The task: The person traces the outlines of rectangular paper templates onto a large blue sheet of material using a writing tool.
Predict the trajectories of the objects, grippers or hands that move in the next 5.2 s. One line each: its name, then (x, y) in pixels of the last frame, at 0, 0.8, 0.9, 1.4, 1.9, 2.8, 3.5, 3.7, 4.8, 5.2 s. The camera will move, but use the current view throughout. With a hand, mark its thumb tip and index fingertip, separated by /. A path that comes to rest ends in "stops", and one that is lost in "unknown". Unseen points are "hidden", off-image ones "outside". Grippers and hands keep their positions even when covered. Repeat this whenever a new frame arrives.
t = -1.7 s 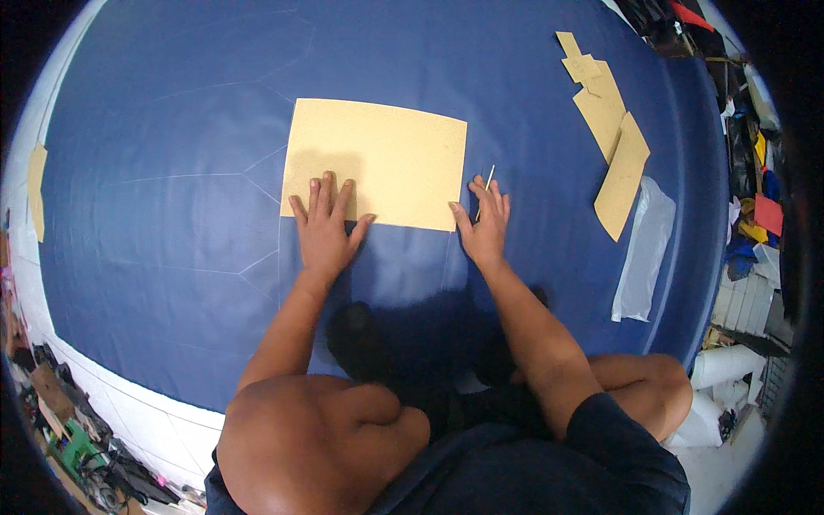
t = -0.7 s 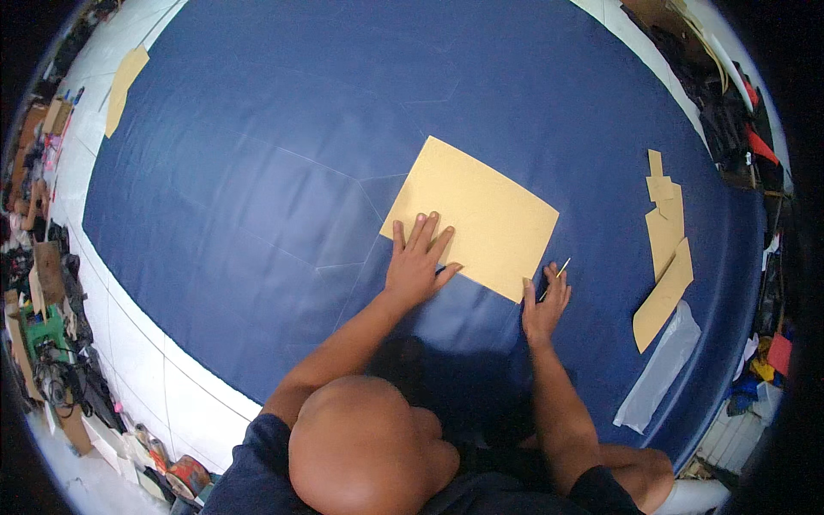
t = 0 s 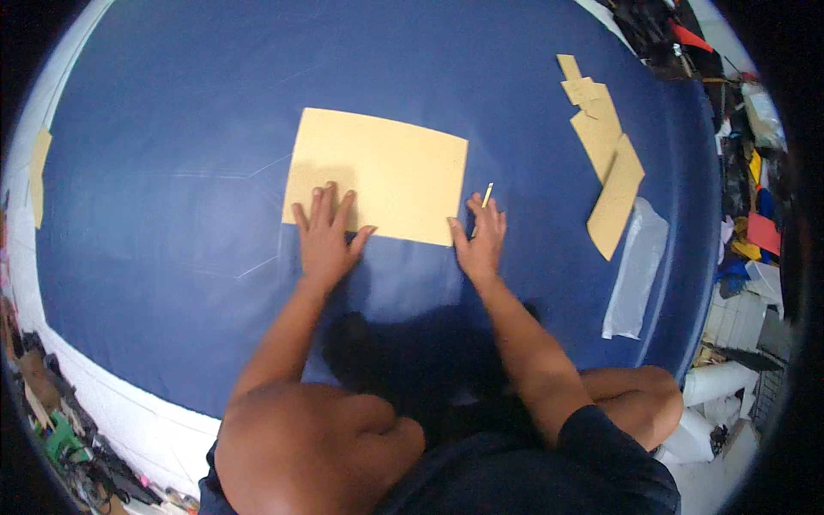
wide rectangular yellow paper template: (376, 175) (372, 175) (379, 176) (404, 182) (475, 230) (536, 220) stops
long rectangular yellow paper template: (617, 197) (617, 197) (617, 197) (612, 177) (394, 100) (367, 184) stops
thin marking pen: (483, 207) (561, 189) hidden hidden hidden (546, 217) (473, 206) (480, 210) (468, 207) (472, 210)
left hand: (369, 227)/(350, 191) (352, 232)/(334, 196) (358, 232)/(341, 196) (395, 243)/(379, 203) (428, 303)/(431, 286) (378, 226)/(349, 189) (381, 233)/(352, 192) (386, 232)/(359, 191) (378, 234)/(349, 193) (373, 236)/(346, 193)
right hand: (452, 222)/(470, 202) (531, 189)/(549, 185) (564, 202)/(586, 205) (605, 191)/(612, 189) (491, 145)/(488, 133) (514, 222)/(537, 203) (438, 231)/(462, 199) (445, 232)/(467, 200) (438, 233)/(460, 201) (438, 230)/(461, 201)

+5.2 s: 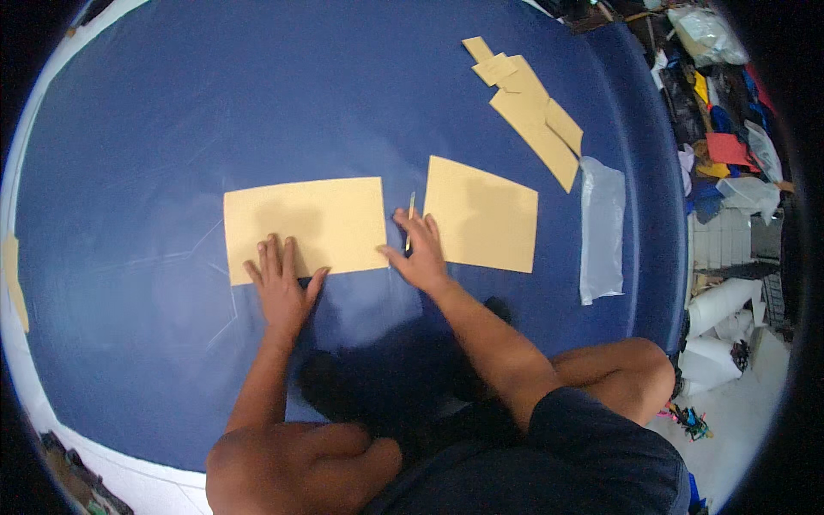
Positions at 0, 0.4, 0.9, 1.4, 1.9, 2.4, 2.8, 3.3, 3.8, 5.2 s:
long rectangular yellow paper template: (305, 229) (304, 229) (307, 227) (309, 225) (307, 225) (252, 219) (236, 213) (245, 216) (276, 221) (290, 222)
thin marking pen: (409, 221) (411, 220) (415, 219) (413, 198) (408, 201) (347, 201) (312, 250) (385, 178) (386, 178) (402, 188)
left hand: (321, 272)/(285, 238) (322, 270)/(287, 238) (329, 269)/(291, 237) (331, 267)/(294, 237) (331, 268)/(294, 237) (203, 265)/(232, 219) (214, 244)/(211, 226) (228, 247)/(222, 231) (268, 263)/(271, 248) (282, 259)/(283, 245)
right hand: (381, 249)/(397, 215) (384, 247)/(397, 215) (389, 247)/(402, 214) (376, 217)/(399, 198) (379, 215)/(400, 198) (330, 252)/(324, 250) (330, 276)/(320, 270) (351, 210)/(366, 178) (373, 174)/(375, 169) (379, 185)/(376, 185)

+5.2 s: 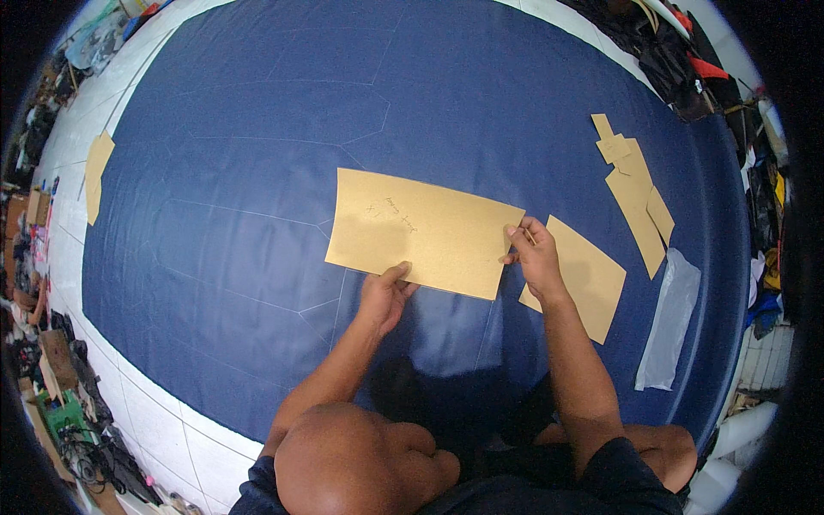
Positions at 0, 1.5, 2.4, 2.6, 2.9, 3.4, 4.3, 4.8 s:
thin marking pen: (527, 236) (526, 263) stops
left hand: (404, 263)/(406, 252) (416, 272)/(400, 236) (419, 271)/(402, 235) (427, 270)/(409, 235) (426, 270)/(408, 237) (426, 270)/(406, 236) (424, 275)/(399, 235) (428, 280)/(400, 237)
right hand: (509, 227)/(506, 226) (493, 286)/(514, 260) (497, 286)/(514, 260) (503, 286)/(519, 261) (502, 286)/(520, 260) stops

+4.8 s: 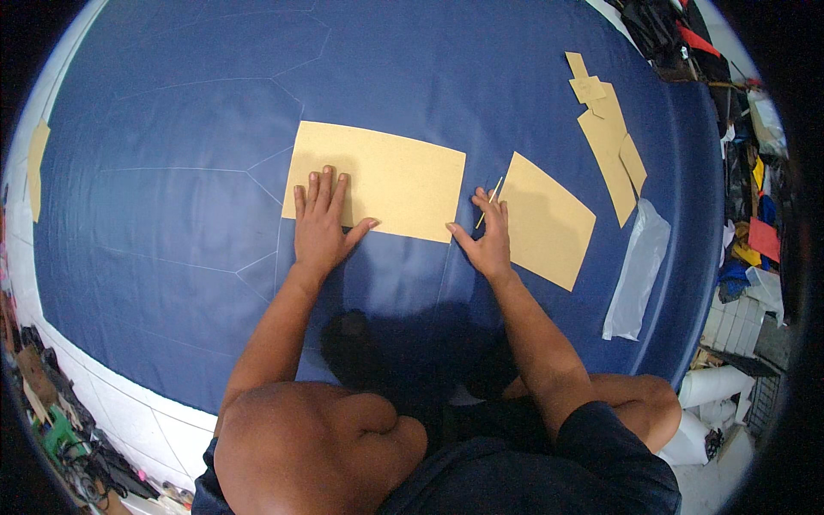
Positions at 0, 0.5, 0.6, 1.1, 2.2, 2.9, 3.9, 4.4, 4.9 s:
thin marking pen: (489, 202) (488, 210) (494, 205) (301, 179) (315, 110) (325, 113) (481, 157) (469, 183) (467, 239)
left hand: (375, 221)/(341, 174) (380, 221)/(347, 173) (383, 219)/(350, 171) (384, 222)/(347, 175) (384, 224)/(351, 178) (382, 223)/(355, 169) (373, 221)/(400, 170) (377, 199)/(416, 182) (365, 212)/(416, 182)
right hand: (453, 227)/(474, 198) (461, 224)/(484, 192) (474, 210)/(494, 181) (304, 180)/(302, 176) (312, 114)/(314, 107) (321, 119)/(323, 113) (472, 156)/(478, 156) (457, 192)/(461, 182) (462, 243)/(467, 235)

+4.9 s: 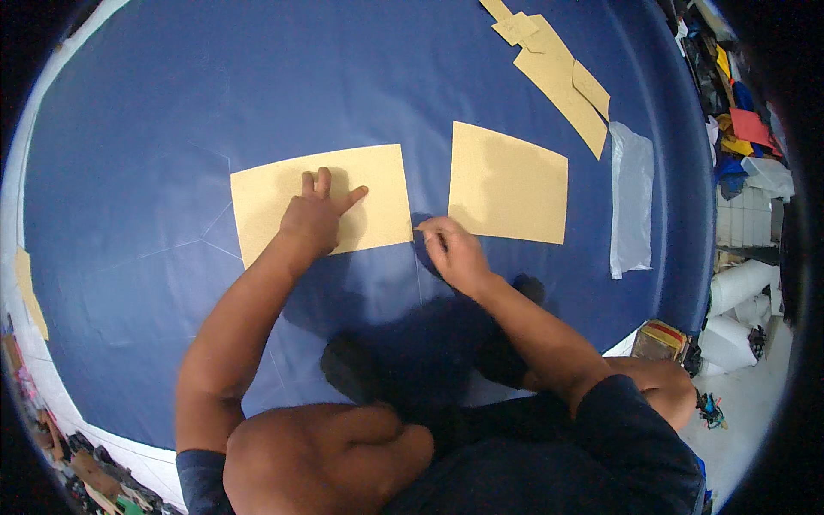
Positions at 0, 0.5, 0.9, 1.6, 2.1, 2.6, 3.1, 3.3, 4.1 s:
long rectangular yellow paper template: (322, 202) (324, 202) (180, 210) (177, 218) stops
thin marking pen: (431, 229) (434, 227) (347, 225) (306, 221) (309, 220) (313, 214) (314, 212) (316, 209) (319, 192)
left hand: (325, 235)/(364, 189) (362, 232)/(354, 183) (208, 234)/(178, 231) stops
right hand: (428, 235)/(431, 225) (427, 228)/(433, 223) (341, 234)/(340, 224) (299, 230)/(300, 223) (302, 229)/(301, 222) (305, 220)/(306, 214) (307, 218)/(309, 212) (307, 214)/(310, 209) (313, 196)/(315, 190)

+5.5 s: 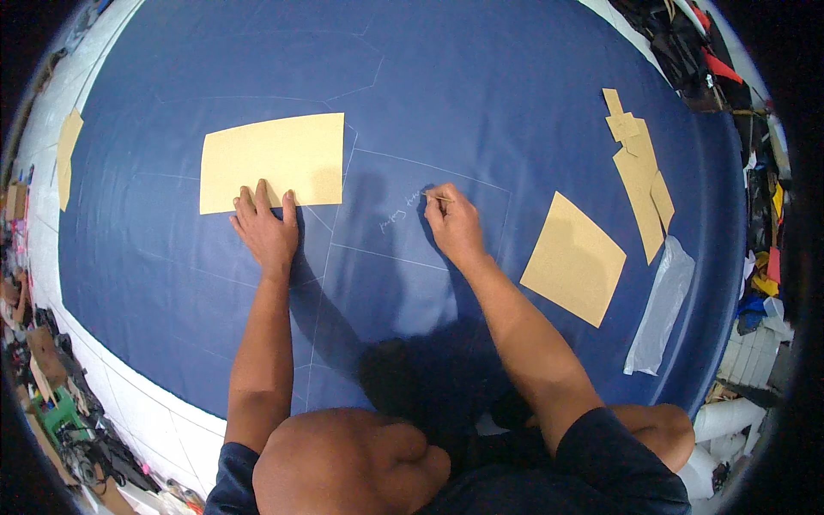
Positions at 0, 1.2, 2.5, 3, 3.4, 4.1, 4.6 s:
wide rectangular yellow paper template: (574, 260) (574, 260) (583, 249) (601, 251) stops
long rectangular yellow paper template: (272, 162) (422, 108) (440, 135) stops
thin marking pen: (439, 198) (610, 195) (552, 217) (534, 155) (526, 165) (534, 169) (534, 170)
left hand: (289, 195)/(260, 181) (416, 161)/(409, 132) (428, 173)/(415, 145) (424, 173)/(411, 146) (426, 175)/(412, 147) (434, 171)/(415, 145) (434, 172)/(413, 145)
right hand: (432, 196)/(434, 195) (603, 214)/(605, 203) (530, 241)/(538, 214) (508, 185)/(521, 155) (501, 190)/(512, 157) (509, 192)/(518, 159) (510, 193)/(518, 161)

